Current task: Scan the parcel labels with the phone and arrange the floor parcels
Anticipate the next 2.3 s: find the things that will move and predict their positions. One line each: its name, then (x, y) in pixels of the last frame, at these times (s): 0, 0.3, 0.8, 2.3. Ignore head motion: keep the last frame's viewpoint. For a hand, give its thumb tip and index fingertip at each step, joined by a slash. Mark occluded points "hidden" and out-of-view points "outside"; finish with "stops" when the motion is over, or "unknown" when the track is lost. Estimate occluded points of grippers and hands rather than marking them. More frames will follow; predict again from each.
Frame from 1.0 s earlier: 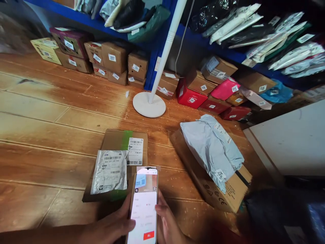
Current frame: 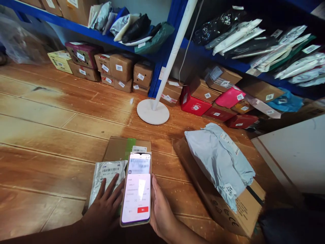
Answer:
smartphone: (137, 189) (137, 191) (135, 194) (155, 193)
right hand: (154, 176)/(141, 169) (148, 184)/(142, 171) (129, 220)/(138, 176) (158, 219)/(156, 177)

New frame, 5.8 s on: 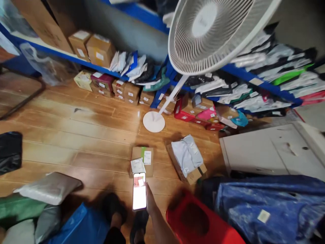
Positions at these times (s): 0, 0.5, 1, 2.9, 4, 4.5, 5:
smartphone: (139, 191) (141, 180) (143, 179) (161, 195) hidden hidden hidden
left hand: (121, 221)/(125, 211) (132, 210)/(136, 204) (129, 202)/(133, 209) (144, 198)/(144, 196) unknown
right hand: (146, 181)/(136, 182) (147, 172)/(140, 173) (148, 171)/(141, 171) (172, 185)/(159, 184) unknown

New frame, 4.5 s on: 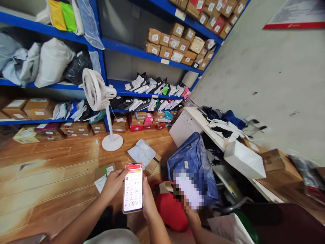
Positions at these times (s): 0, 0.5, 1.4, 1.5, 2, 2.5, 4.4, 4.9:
smartphone: (134, 188) (128, 188) (117, 197) (118, 198) (117, 200) (117, 199) (124, 208) (129, 211)
left hand: (130, 168)/(129, 176) (121, 184)/(130, 174) (102, 220)/(115, 175) (103, 221)/(115, 176) (103, 224)/(119, 179) (102, 229)/(119, 180) unknown
right hand: (143, 176)/(132, 174) (151, 179)/(138, 176) (118, 217)/(123, 182) (118, 220)/(124, 182) (119, 217)/(123, 184) (120, 207)/(124, 184) (140, 180)/(141, 179) unknown

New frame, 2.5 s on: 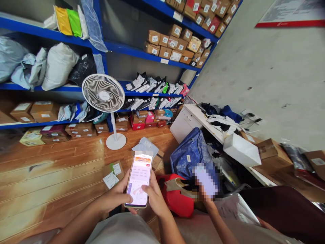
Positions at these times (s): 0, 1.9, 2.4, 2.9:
smartphone: (139, 181) (146, 187) (149, 189) (152, 192)
right hand: (143, 185)/(143, 169) (156, 164)/(156, 165) unknown

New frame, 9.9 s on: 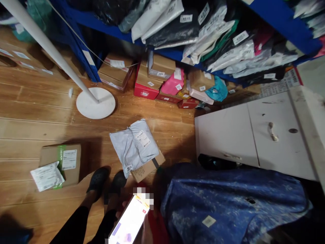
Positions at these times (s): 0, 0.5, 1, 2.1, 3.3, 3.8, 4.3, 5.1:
smartphone: hidden hidden (125, 209) (115, 218) hidden outside outside hidden

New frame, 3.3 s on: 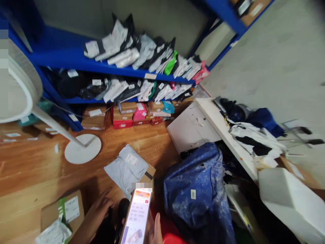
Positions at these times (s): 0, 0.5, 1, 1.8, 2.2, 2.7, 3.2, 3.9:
smartphone: (137, 217) outside outside outside hidden hidden hidden hidden

